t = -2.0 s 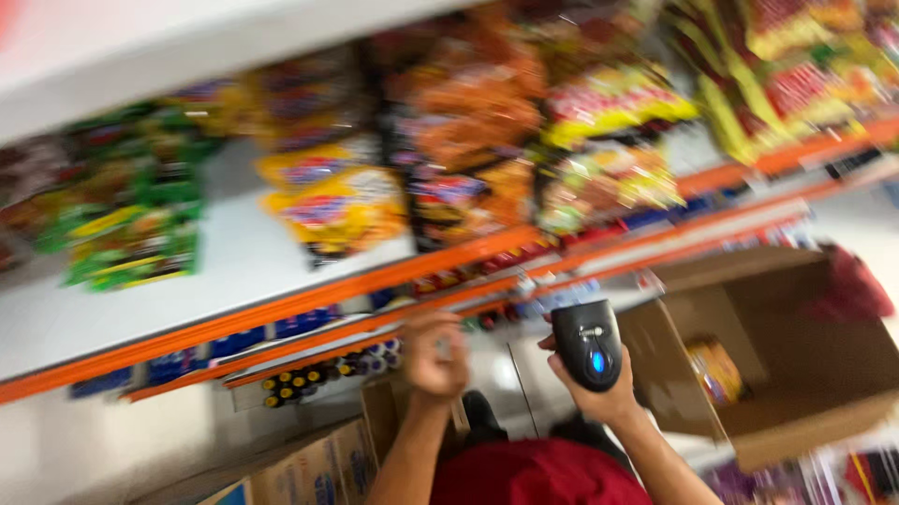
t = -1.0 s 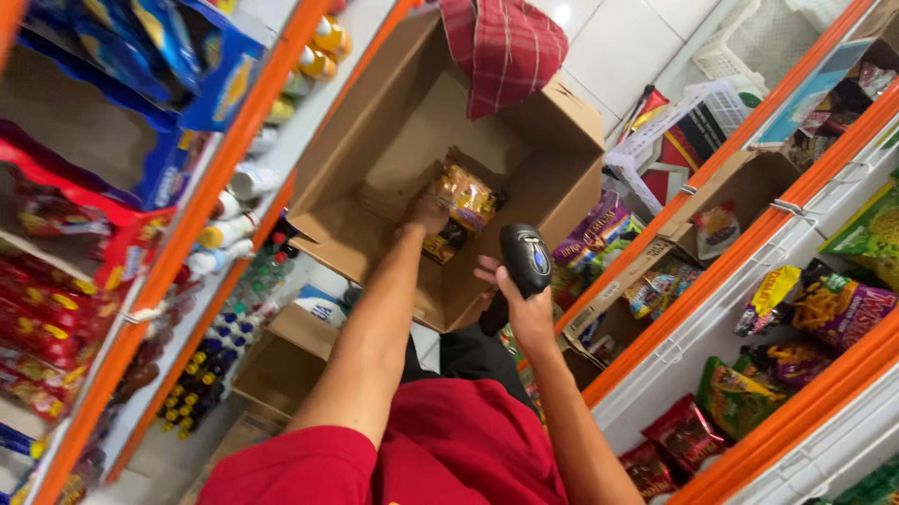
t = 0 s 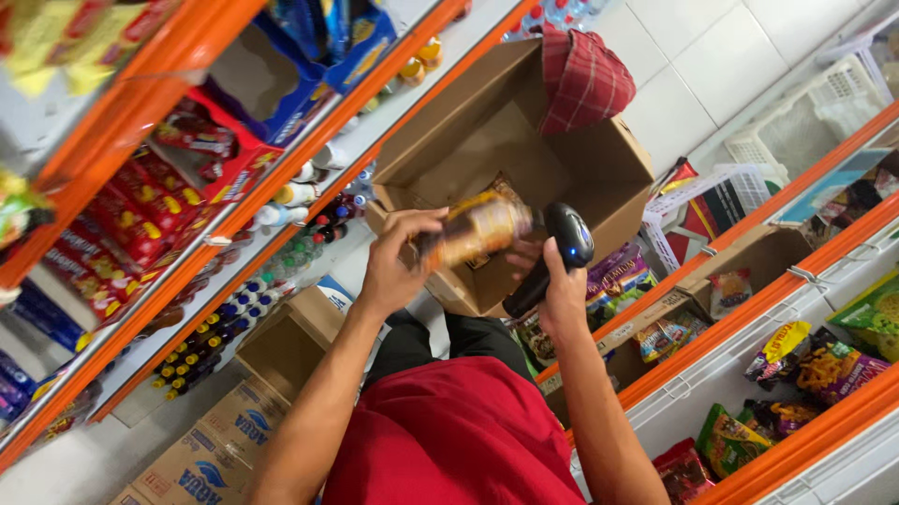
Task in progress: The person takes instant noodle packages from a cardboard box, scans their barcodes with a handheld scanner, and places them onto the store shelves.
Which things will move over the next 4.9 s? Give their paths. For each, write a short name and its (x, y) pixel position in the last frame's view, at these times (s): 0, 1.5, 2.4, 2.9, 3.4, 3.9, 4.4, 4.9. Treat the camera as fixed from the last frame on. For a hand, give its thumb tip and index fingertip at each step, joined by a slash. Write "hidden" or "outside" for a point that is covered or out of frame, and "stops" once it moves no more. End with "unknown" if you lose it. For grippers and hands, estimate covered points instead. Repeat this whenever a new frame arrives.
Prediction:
black handheld barcode scanner: (565, 238) (242, 372) (170, 406) (164, 406) (171, 485) (127, 500) (7, 487) outside
yellow Sedaap noodle packet: (473, 231) (137, 401) (56, 435) (33, 441) outside outside outside outside
left hand: (442, 250)/(434, 222) (120, 428)/(128, 388) (91, 457)/(113, 421) (78, 466)/(94, 426) (38, 466)/(50, 430) (36, 467)/(42, 437) outside outside
right hand: (548, 243)/(537, 237) (218, 410)/(222, 383) (155, 449)/(165, 426) (148, 442)/(156, 422) outside outside outside outside

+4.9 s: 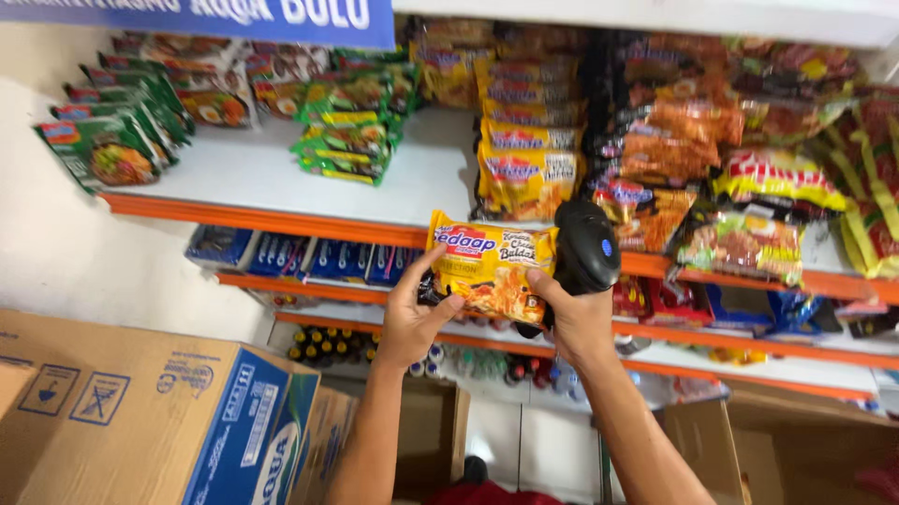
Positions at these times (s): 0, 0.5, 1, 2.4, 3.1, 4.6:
black handheld barcode scanner: (586, 248) (507, 214) (586, 209) (668, 446) outside outside
yellow Sedaap noodle packet: (490, 267) (426, 204) (510, 168) hidden hidden hidden
yellow Sedaap noodle packet: (766, 482) (766, 482) (766, 482) (766, 482) (711, 485) (777, 494)
left hand: (460, 295)/(440, 240) (417, 229)/(369, 186) (499, 183)/(474, 158) (626, 436)/(624, 430) (675, 465)/(667, 451) (731, 501)/(757, 477)
right hand: (532, 279)/(559, 229) (479, 240)/(490, 233) (546, 225)/(559, 211) (638, 452)/(642, 454) outside outside

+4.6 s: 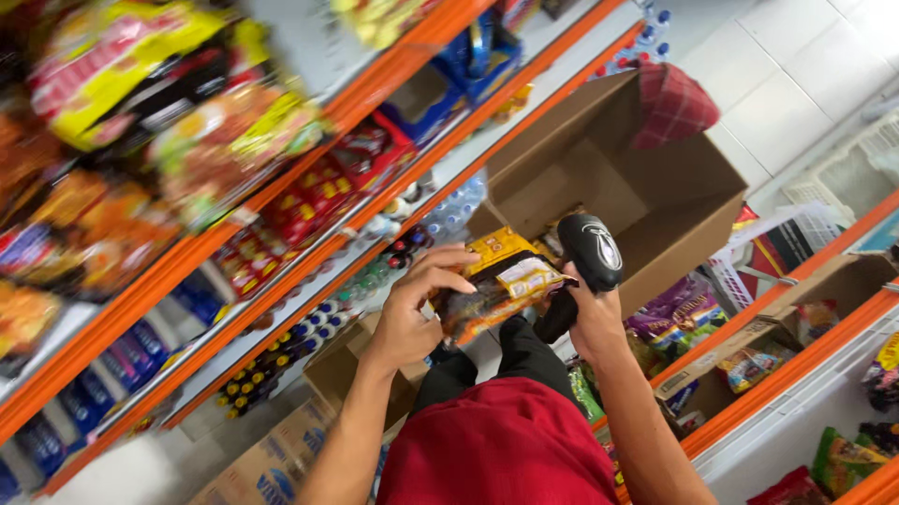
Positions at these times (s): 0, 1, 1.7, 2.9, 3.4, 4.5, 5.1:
black handheld barcode scanner: (587, 255) (267, 311) (252, 291) (305, 270) (354, 261) (342, 357) (338, 361)
yellow Sedaap noodle packet: (497, 283) (108, 402) (79, 392) (138, 343) (188, 324) (125, 325) (107, 318)
left hand: (475, 316)/(471, 287) (120, 451)/(114, 385) (133, 411)/(142, 371) (192, 364)/(197, 330) (237, 344)/(235, 309) (197, 336)/(184, 304) (178, 330)/(162, 297)
right hand: (566, 273)/(570, 259) (244, 361)/(244, 321) (229, 344)/(226, 316) (282, 333)/(280, 296) (322, 321)/(326, 280) (335, 406)/(336, 392) (331, 410)/(334, 397)

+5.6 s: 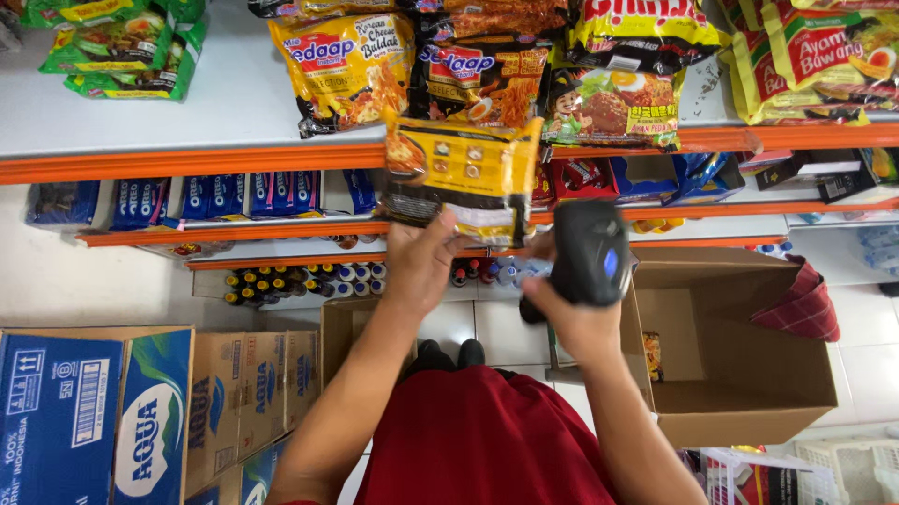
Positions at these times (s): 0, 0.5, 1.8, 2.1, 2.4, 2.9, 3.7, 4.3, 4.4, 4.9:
black handheld barcode scanner: (589, 254) (585, 212) (613, 219) (615, 242) (554, 273) (565, 258) (449, 87) (420, 87) (416, 79) (346, 99)
yellow Sedaap noodle packet: (459, 177) (465, 181) (494, 180) (472, 164) (464, 163) (446, 163) (336, 82) (314, 38) (320, 35) outside
left hand: (449, 213)/(452, 191) (467, 222)/(470, 205) (499, 215)/(506, 206) (485, 205)/(487, 192) (477, 205)/(486, 194) (479, 208)/(469, 186) (293, 136)/(257, 76) (273, 68)/(254, 53) (273, 60)/(265, 50) (294, 13)/(279, 10)
right hand: (524, 283)/(545, 246) (517, 234)/(534, 224) (544, 240)/(569, 222) (571, 256)/(574, 240) (521, 300)/(524, 275) (525, 281)/(530, 257) (392, 119)/(421, 67) (377, 97)/(392, 86) (377, 100)/(389, 90) (346, 128)/(357, 43)

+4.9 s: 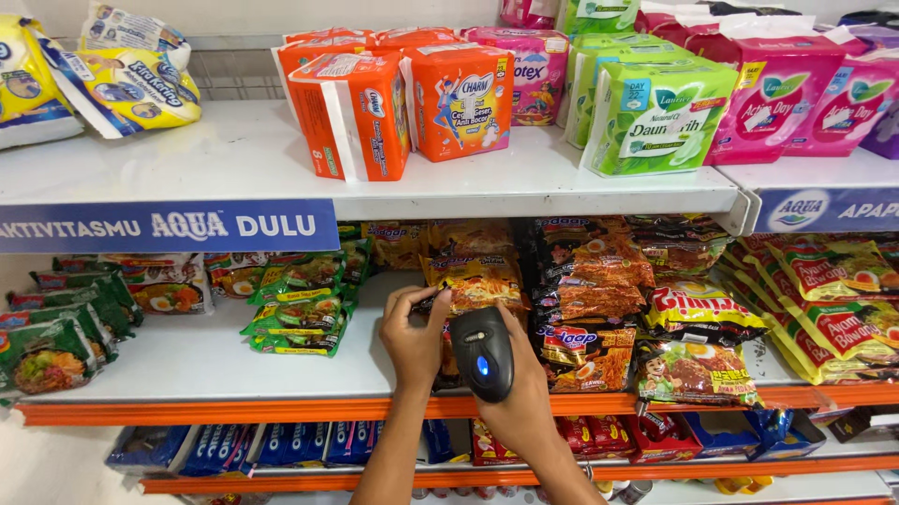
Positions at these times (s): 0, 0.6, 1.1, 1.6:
black handheld barcode scanner: (482, 353) (488, 358) (610, 480) outside
yellow Sedaap noodle packet: (475, 286) (479, 289) (488, 300) hidden
left hand: (446, 294)/(434, 291) (456, 303)/(438, 287) (537, 442)/(535, 438) outside
right hand: (479, 374)/(495, 317) (485, 381)/(483, 347) (582, 494)/(598, 475) outside

